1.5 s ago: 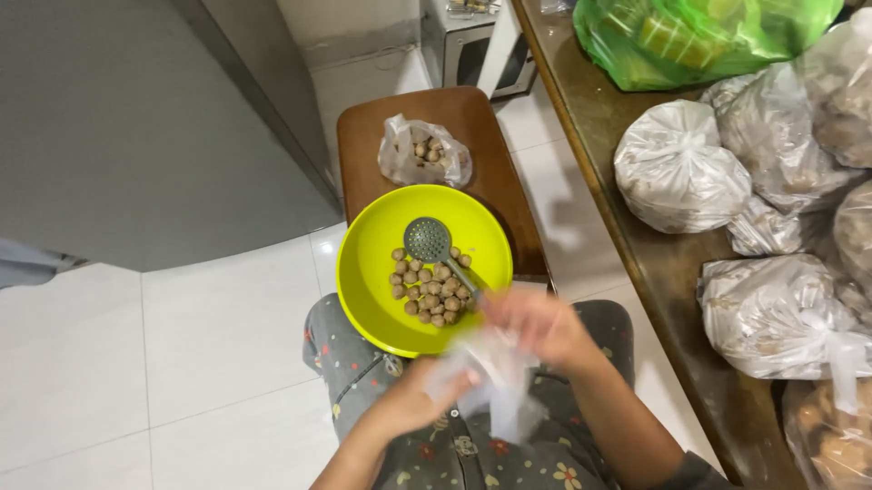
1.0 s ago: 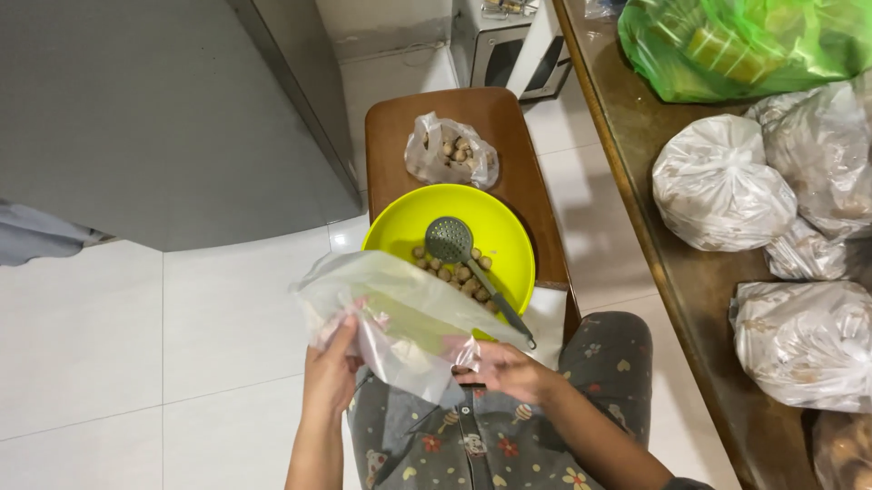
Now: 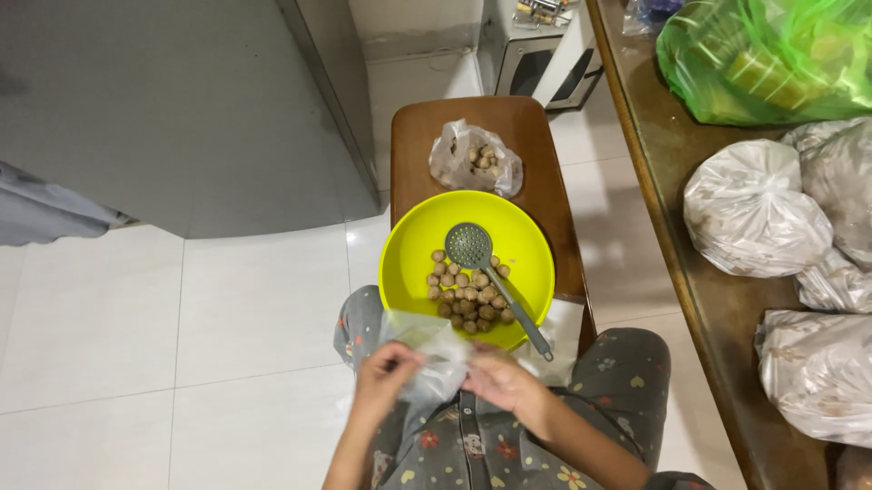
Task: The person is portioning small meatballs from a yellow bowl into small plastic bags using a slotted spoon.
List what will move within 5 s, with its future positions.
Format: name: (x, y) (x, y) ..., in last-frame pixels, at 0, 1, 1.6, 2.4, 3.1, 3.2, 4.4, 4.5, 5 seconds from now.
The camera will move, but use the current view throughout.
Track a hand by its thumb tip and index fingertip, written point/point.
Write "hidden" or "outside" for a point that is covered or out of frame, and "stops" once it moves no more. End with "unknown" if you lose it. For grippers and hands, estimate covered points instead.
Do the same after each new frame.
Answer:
clear plastic bag: (426, 357) (436, 286) (443, 311) (442, 296) (359, 351) (357, 353) (385, 351) (408, 343) (455, 274)
grey slotted spoon: (493, 275) (493, 275) (493, 275) (493, 275) (492, 271) (497, 254) (488, 289) (498, 285) (549, 284)
left hand: (419, 361)/(416, 362) (391, 286)/(393, 277) (408, 295)/(409, 277) (382, 289)/(389, 260) (296, 327)/(303, 304) (292, 336)/(302, 311) (328, 315)/(335, 287) (362, 296)/(368, 269) (446, 219)/(445, 209)
right hand: (457, 355)/(445, 346) (475, 279)/(468, 289) (487, 314)/(443, 275) (497, 310)/(485, 308) (521, 297)/(526, 304) (533, 291)/(539, 292) (533, 323)/(543, 343) (545, 322)/(555, 344) (612, 351)/(622, 378)

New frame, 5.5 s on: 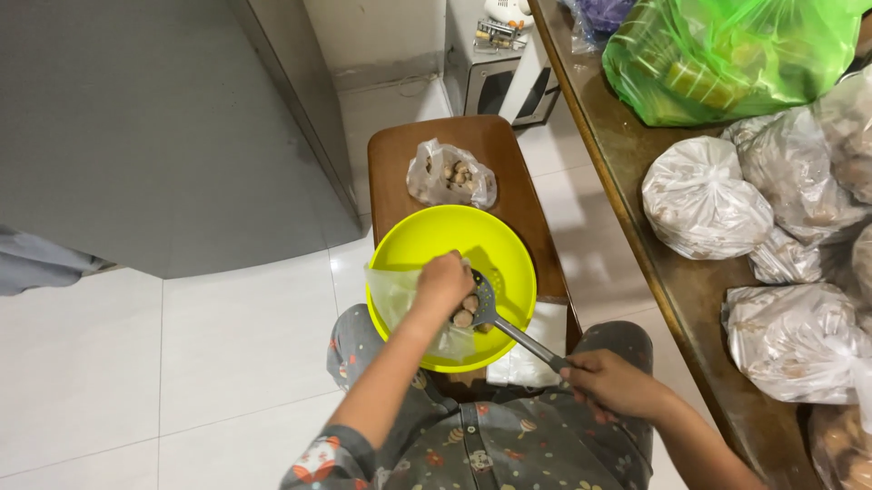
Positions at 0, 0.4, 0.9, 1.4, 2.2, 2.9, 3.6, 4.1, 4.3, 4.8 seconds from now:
clear plastic bag: (416, 310) (448, 301) (395, 289) (360, 291) (402, 293) (421, 277) (410, 282) (391, 267) (384, 266) (376, 273)
grey slotted spoon: (510, 328) (507, 299) (523, 267) (464, 290) (496, 296) (480, 302) (493, 275) (512, 265) (506, 297) (483, 313)
left hand: (467, 270)/(462, 274) (440, 242)/(450, 238) (350, 252)/(361, 251) (314, 246)/(325, 242) (375, 244)/(377, 249) (402, 240)/(420, 243) (373, 256)/(391, 258) (340, 229)/(350, 242) (330, 233)/(336, 247) (322, 239)/(324, 258)
right hand: (561, 371)/(578, 389) (548, 358)/(551, 345) (567, 323)/(564, 316) (497, 339)/(502, 342) (534, 337)/(531, 339) (530, 357)/(535, 374) (556, 336)/(545, 318) (552, 317)/(556, 306) (553, 341)/(554, 338) (527, 341)/(533, 353)

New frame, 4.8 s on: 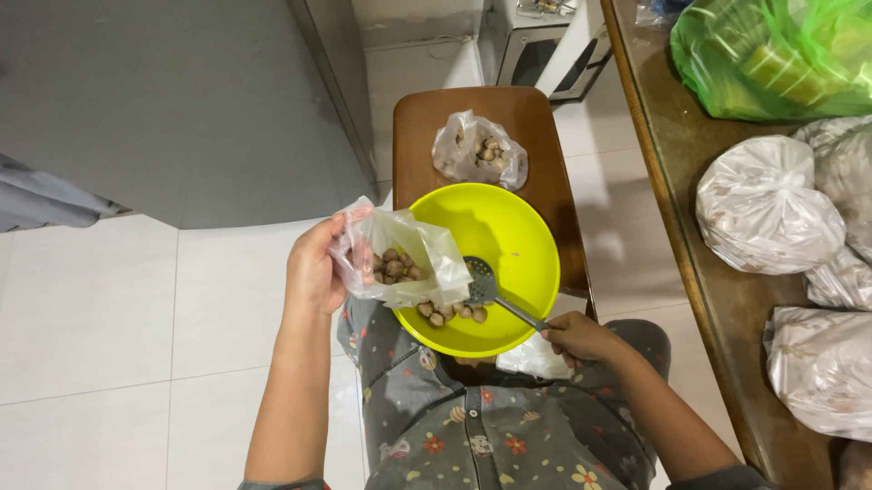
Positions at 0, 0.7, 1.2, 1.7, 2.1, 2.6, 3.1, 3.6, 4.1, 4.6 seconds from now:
clear plastic bag: (401, 257) (405, 253) (421, 255) (457, 276) (445, 278) (416, 226) (382, 244) (393, 236) (408, 234) (408, 236)
grey slotted spoon: (501, 302) (481, 302) (511, 280) (534, 267) (518, 270) (520, 250) (473, 309) (490, 303) (507, 304) (512, 300)
left hand: (347, 217)/(347, 237) (349, 214)/(348, 237) (368, 217)/(382, 222) (417, 244)/(434, 235) (404, 249)/(424, 244) (344, 201)/(367, 196) (306, 207)/(328, 207) (323, 208)/(346, 208) (337, 207)/(360, 203) (342, 208)/(363, 202)
right hand: (544, 334)/(549, 347) (514, 331)/(514, 331) (556, 325)/(549, 325) (600, 344)/(588, 349) (573, 347)/(564, 327) (539, 303)/(549, 304) (502, 336)/(503, 337) (525, 342)/(525, 339) (552, 346)/(547, 344) (559, 345)/(556, 343)

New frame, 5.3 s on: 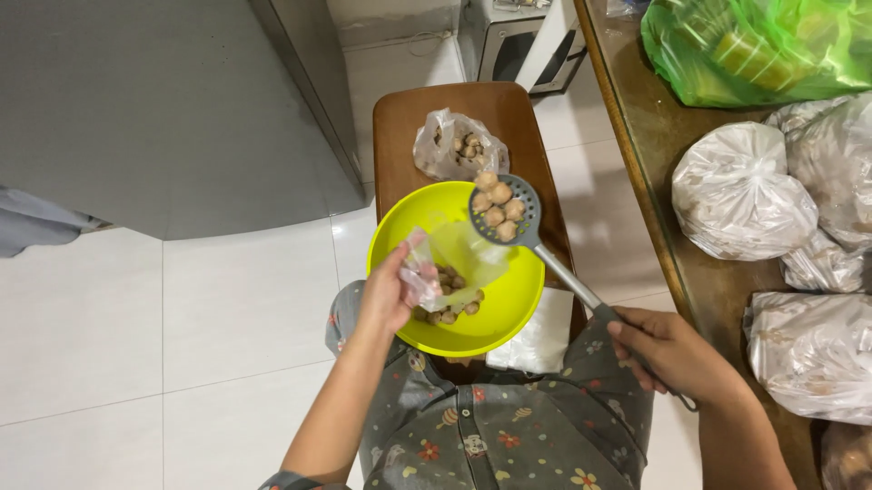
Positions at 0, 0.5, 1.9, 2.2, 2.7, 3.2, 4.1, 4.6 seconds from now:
clear plastic bag: (447, 269) (439, 285) (442, 280) (443, 271) (393, 242) (378, 260) (407, 259) (444, 289)
grey slotted spoon: (550, 260) (502, 299) (511, 271) (546, 251) (511, 256) (473, 301) (502, 275) (514, 283)
left hand: (403, 245)/(421, 236) (399, 256)/(417, 246) (387, 257)/(405, 251) (400, 247)/(417, 247) (326, 211)/(344, 196) (305, 226)/(327, 214) (346, 231)/(365, 220) (404, 260)/(418, 247)
right hand: (611, 327)/(611, 347) (562, 351)/(574, 370) (563, 345)/(565, 325) (585, 313)/(592, 300) (536, 311)/(545, 313) (506, 329)/(508, 326) (555, 321)/(545, 320) (579, 348)/(566, 335)

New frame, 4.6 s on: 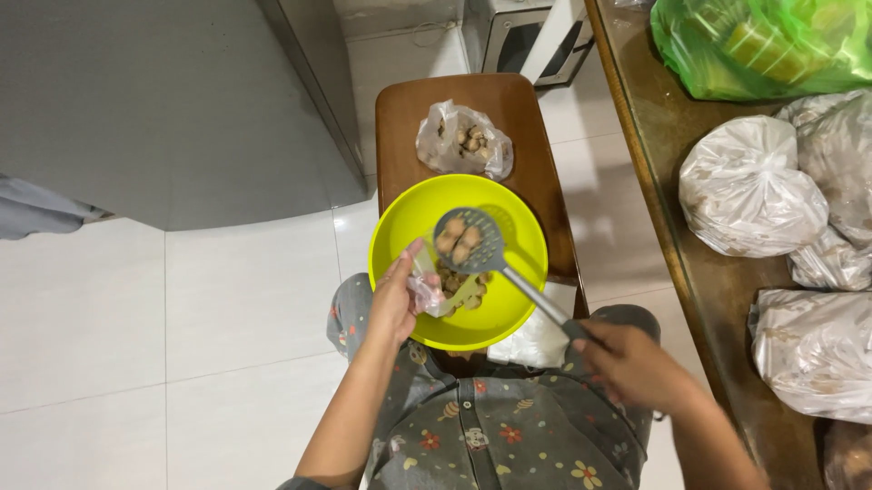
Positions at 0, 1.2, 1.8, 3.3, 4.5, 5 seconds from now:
clear plastic bag: (444, 283) (389, 247) (389, 248) (435, 258) (346, 244) (418, 260)
grey slotted spoon: (515, 278) (494, 306) (485, 318) (549, 239) (447, 302) (535, 242)
left hand: (405, 253)/(419, 241) (318, 228)/(337, 211) (319, 227)/(339, 212) (377, 243)/(392, 229) (264, 239)/(290, 216) (354, 245)/(376, 229)
right hand: (579, 344)/(566, 331) (544, 336)/(552, 344) (551, 349)/(544, 347) (592, 310)/(598, 295) (485, 334)/(484, 338) (581, 313)/(579, 303)

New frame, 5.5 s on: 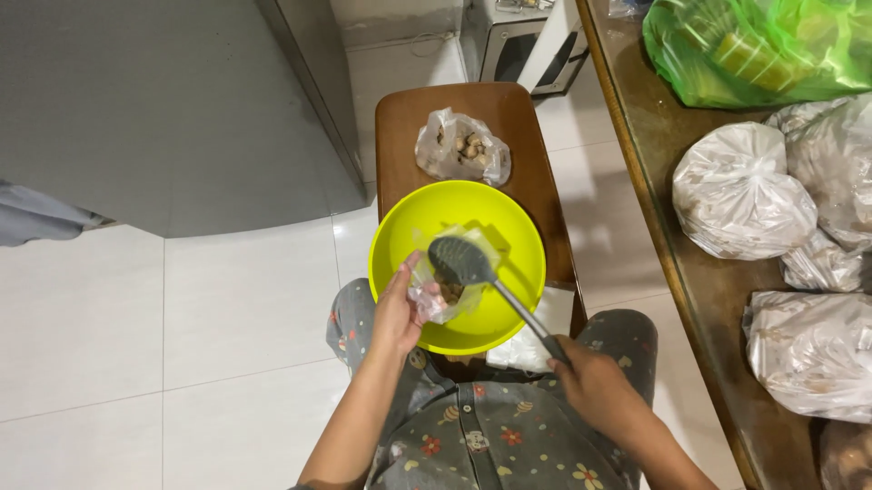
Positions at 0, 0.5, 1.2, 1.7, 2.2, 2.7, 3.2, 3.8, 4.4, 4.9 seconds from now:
clear plastic bag: (450, 279) (422, 257) (411, 257) (458, 271) (454, 284) (445, 286) stops
grey slotted spoon: (500, 289) (520, 262) (482, 317) (550, 254) (552, 220) (519, 167) (532, 150) (539, 188) (517, 244) (517, 269)
small plastic bag of meatballs: (462, 148) (462, 148) (462, 148) (462, 148) (462, 148) (465, 136) (477, 122) (485, 178) (468, 230) (470, 239)
left hand: (402, 265)/(418, 253) (359, 241)/(381, 226) (348, 240)/(370, 225) (414, 254)/(428, 244) (415, 273)/(426, 281) (466, 131)/(432, 143) (470, 78)/(475, 76) (491, 110)/(504, 108) (462, 235)/(456, 225) (463, 231)/(461, 222)
right hand: (554, 363)/(548, 346) (553, 322)/(558, 306) (534, 354)/(530, 348) (596, 333)/(601, 312) (585, 299)/(581, 283) (541, 227)/(550, 214) (545, 211)/(555, 204) (584, 276)/(593, 246) (541, 319)/(547, 282) (546, 313)/(542, 318)

